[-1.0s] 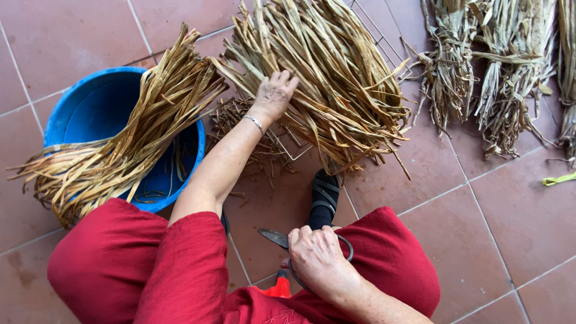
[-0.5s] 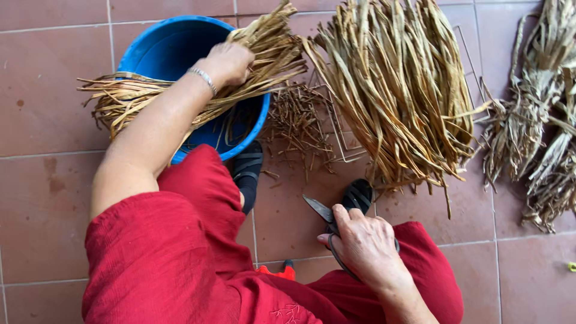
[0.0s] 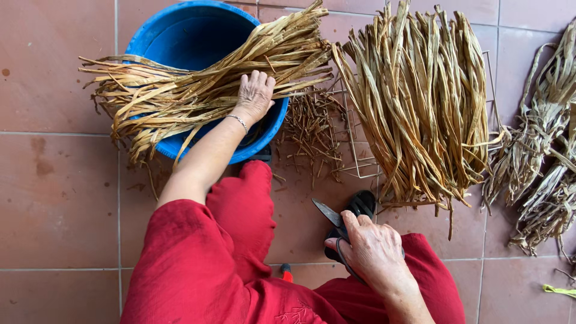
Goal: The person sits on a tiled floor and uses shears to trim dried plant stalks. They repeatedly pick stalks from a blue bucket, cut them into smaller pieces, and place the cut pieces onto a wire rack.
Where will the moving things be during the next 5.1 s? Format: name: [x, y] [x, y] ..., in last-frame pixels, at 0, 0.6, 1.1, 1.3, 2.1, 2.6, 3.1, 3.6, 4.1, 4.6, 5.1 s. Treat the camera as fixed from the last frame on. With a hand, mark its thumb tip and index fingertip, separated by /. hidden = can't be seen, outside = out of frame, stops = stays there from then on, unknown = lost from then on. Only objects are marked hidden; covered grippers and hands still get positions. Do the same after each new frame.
black metal shears: [343, 230] [339, 211] [379, 186] [385, 193] [443, 214] [354, 251] [311, 252] [346, 233] [358, 197] [363, 208] [361, 195]
small bunch of dried stalks: hidden [274, 77] [359, 167] [369, 188] [387, 183] [306, 170] [292, 131] [291, 141] [313, 140] [316, 146] [327, 143]
left hand: [272, 100]/[270, 82] [276, 83]/[272, 74] [341, 177]/[340, 166] [345, 202]/[350, 183] [339, 165]/[331, 176] [303, 75]/[313, 78] [284, 47]/[295, 48] [327, 97]/[326, 95] [342, 121]/[338, 128] [340, 127]/[340, 136] [346, 141]/[347, 146]
right hand: [329, 242]/[346, 217] [325, 216]/[342, 194] [362, 193]/[367, 163] [380, 195]/[377, 169] [472, 203]/[434, 187] [350, 258]/[337, 256] [298, 256]/[311, 247] [333, 249]/[343, 214] [365, 206]/[343, 181] [344, 204]/[375, 172] [352, 203]/[365, 171]

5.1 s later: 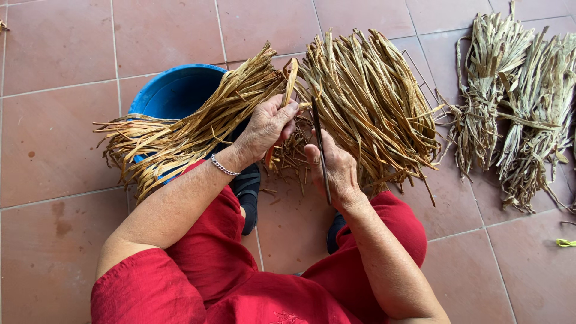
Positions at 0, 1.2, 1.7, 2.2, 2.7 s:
black metal shears: [320, 144] [343, 136] [330, 131] [360, 143] [341, 212]
small bunch of dried stalks: [283, 110] [270, 107] [267, 119] [255, 112] [275, 59]
left hand: [294, 104]/[298, 110] [281, 115]/[287, 116] [274, 127]/[281, 131] [266, 126]/[274, 109] [279, 37]/[286, 39]
right hand: [311, 146]/[320, 129] [344, 131]/[327, 132] [359, 120]/[309, 119] [392, 131]/[343, 128] [337, 201]/[344, 193]

